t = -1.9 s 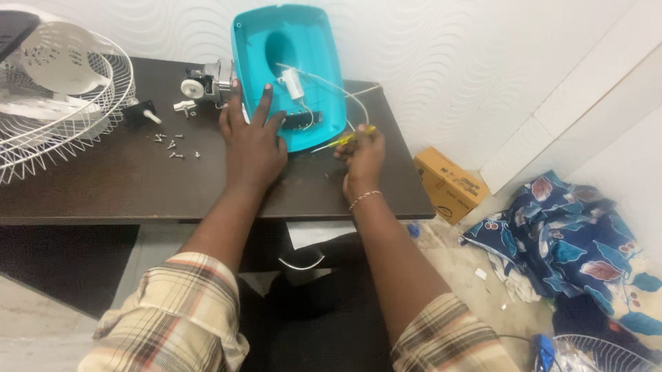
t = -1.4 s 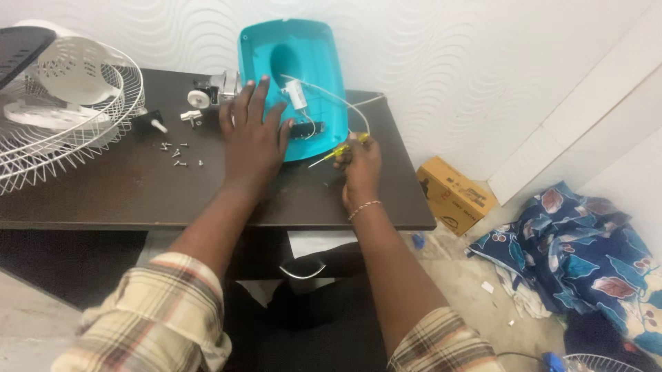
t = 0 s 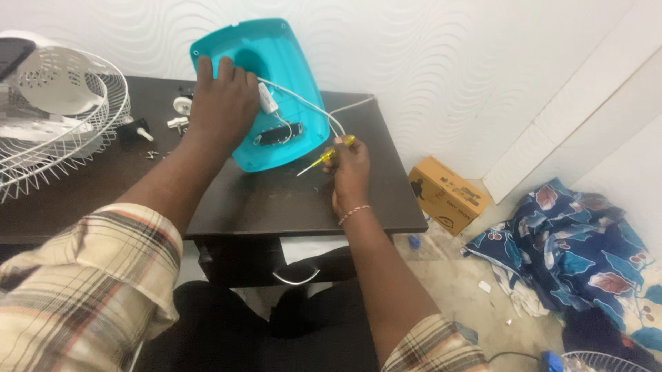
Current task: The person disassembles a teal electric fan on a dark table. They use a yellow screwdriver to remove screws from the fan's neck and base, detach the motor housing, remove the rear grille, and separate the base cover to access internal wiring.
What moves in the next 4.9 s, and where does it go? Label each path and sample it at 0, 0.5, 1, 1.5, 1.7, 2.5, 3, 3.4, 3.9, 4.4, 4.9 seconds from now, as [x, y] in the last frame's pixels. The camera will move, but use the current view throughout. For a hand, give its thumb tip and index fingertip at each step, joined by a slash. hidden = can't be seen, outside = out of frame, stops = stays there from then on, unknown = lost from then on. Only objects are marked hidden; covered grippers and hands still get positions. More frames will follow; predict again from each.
white cylindrical capacitor: [267, 99] [267, 99] [267, 99] [267, 99] [264, 118] [239, 129] [239, 129] [239, 129] [239, 129] [238, 128] [232, 129]
left hand: [245, 93]/[242, 91] [248, 101]/[250, 91] [243, 100]/[243, 90] [241, 103]/[238, 92] [245, 104]/[245, 91] [195, 159]/[190, 153] [181, 155]/[179, 151] [178, 156]/[180, 149] [175, 167]/[167, 158] [231, 135]/[228, 114] [231, 142]/[220, 125]

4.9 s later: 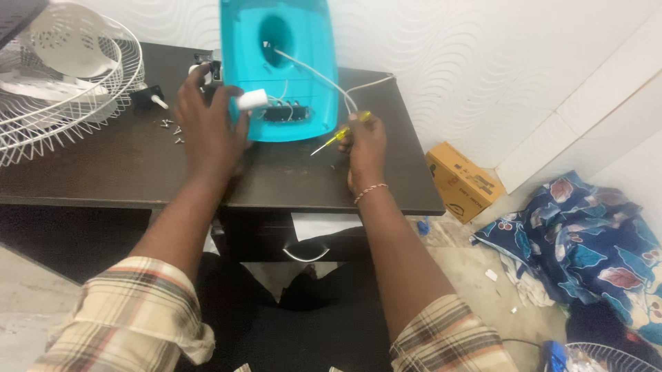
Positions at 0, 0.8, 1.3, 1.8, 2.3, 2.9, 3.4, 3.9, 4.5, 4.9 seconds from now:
teal fan base with neck: [279, 66] [279, 66] [279, 66] [279, 66] [274, 64] [315, 67] [332, 65] stops
yellow screwdriver: [341, 134] [349, 143] [348, 146] [346, 147] [346, 147] [344, 151] [345, 156] [382, 155] [374, 144] [350, 148]
white cylindrical capacitor: [252, 99] [258, 105] [256, 118] [259, 123] [260, 123] [319, 127] [319, 127] [319, 127] [334, 127] [306, 115]
white cable with red and yellow wires: [321, 77] [318, 73] [313, 76] [314, 75] [311, 74] [336, 75] [353, 74] [340, 76] stops
left hand: [248, 114]/[238, 96] [254, 122]/[249, 101] [249, 130]/[245, 115] [254, 139]/[248, 132] [254, 127]/[222, 86] [299, 142]/[272, 94] [320, 154]/[300, 108] [317, 151]/[307, 126] [315, 150]/[309, 131] [338, 164]/[327, 150]
right hand: [353, 116]/[355, 115] [356, 118]/[358, 110] [354, 119]/[356, 113] [351, 120]/[354, 114] [351, 121]/[353, 114] [345, 125]/[353, 113] [349, 124]/[353, 113] [402, 130]/[401, 135] [361, 133]/[362, 126] [355, 127]/[362, 116]

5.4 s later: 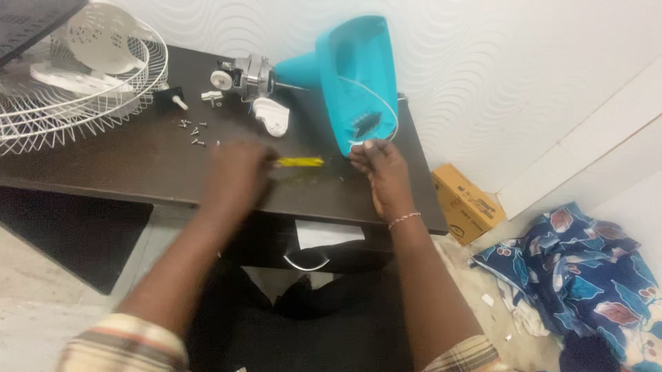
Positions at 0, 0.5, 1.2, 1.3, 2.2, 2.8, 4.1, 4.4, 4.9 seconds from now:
teal fan base with neck: [352, 81] [355, 86] [406, 67] [407, 69] [396, 70] [409, 76] [393, 65] [399, 68] [389, 68]
yellow screwdriver: [290, 162] [187, 144] [182, 148] stops
white cable with red and yellow wires: [375, 95] [375, 95] [375, 95] [375, 95] [294, 48] [279, 55] [269, 67] [267, 70] [284, 67]
left hand: [270, 170]/[275, 161] [178, 160]/[166, 146] [251, 131]/[237, 116] [257, 124]/[243, 106] [292, 61]/[279, 36] [291, 69]/[294, 60] [284, 79]/[283, 66] [289, 83]/[286, 72] [282, 86]/[279, 69]
right hand: [370, 143]/[365, 143] [320, 159]/[351, 141] [400, 126]/[406, 129] [401, 124]/[410, 129] [405, 128]/[405, 120] [408, 138]/[416, 137] [294, 93]/[283, 57] [295, 89]/[294, 79] [296, 83]/[297, 77]

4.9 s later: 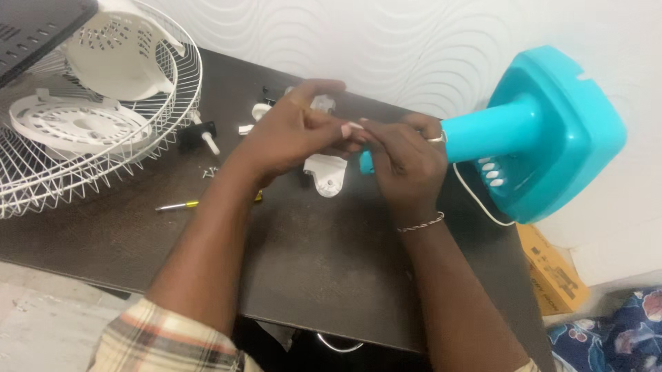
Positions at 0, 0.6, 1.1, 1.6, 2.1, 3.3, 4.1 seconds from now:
metal fan motor: [290, 105] [311, 112] [314, 109] [308, 96] [309, 83] [277, 55] [295, 84]
white plastic neck joint: [327, 174] [327, 174] [327, 174] [337, 156] [348, 131] [361, 131] [359, 137]
white cable with red and yellow wires: [354, 126] [375, 111] [372, 109] [375, 111] [378, 110] [367, 106] [367, 106]
left hand: [341, 130]/[337, 100] [301, 140]/[315, 78] [321, 146]/[319, 76] [330, 123]/[298, 86] [337, 94]/[293, 67] [308, 53]/[249, 43] [325, 100]/[278, 84]
right hand: [362, 130]/[365, 124] [374, 131]/[380, 125] [369, 132]/[378, 126] [371, 134]/[382, 129] [375, 133]/[395, 113] [357, 139]/[371, 131] [356, 134]/[382, 105]

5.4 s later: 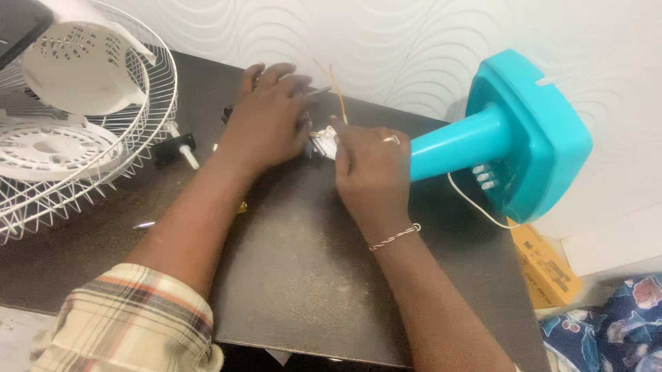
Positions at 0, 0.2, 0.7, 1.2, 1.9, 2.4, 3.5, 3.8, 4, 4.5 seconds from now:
metal fan motor: [295, 112] [300, 111] [292, 109] [282, 97] [284, 91] stops
white plastic neck joint: [327, 143] [331, 142] [326, 141] [324, 137] [326, 137] [340, 132] stops
white cable with red and yellow wires: [342, 109] [342, 109] [342, 109] [353, 97] [331, 115] [315, 115] [302, 135] [310, 133] [314, 125] [313, 122]
left hand: [304, 124]/[311, 106] [315, 141]/[309, 123] [305, 130]/[299, 117] [289, 122]/[284, 114] [282, 114]/[280, 109] [290, 114]/[290, 116] [300, 113]/[288, 110] [300, 109]/[294, 107] [298, 106]/[288, 105] [296, 105]/[296, 109]
right hand: [338, 141]/[332, 122] [334, 141]/[330, 124] [334, 142]/[331, 125] [341, 138]/[335, 106] [336, 136]/[336, 111] [329, 142]/[325, 110] [316, 155]/[306, 144] [320, 149]/[315, 132] [330, 146]/[327, 130] [327, 147]/[324, 130]

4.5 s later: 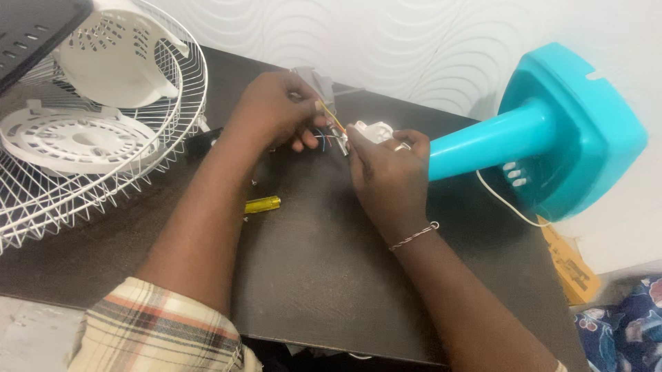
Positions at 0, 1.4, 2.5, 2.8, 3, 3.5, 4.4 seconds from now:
white cable with red and yellow wires: [334, 120] [335, 140] [330, 121] [326, 120] [328, 121] [337, 107] [350, 106]
left hand: [316, 102]/[315, 106] [326, 119]/[326, 117] [322, 104]/[321, 105] [323, 104]/[322, 105] [319, 113]/[321, 106] [323, 123]/[325, 108] [322, 111]/[319, 105]
right hand: [350, 147]/[348, 129] [343, 155]/[338, 146] [332, 129]/[335, 108] [327, 125]/[335, 105] [325, 128]/[328, 104] [346, 122]/[345, 101] [357, 123]/[350, 97]

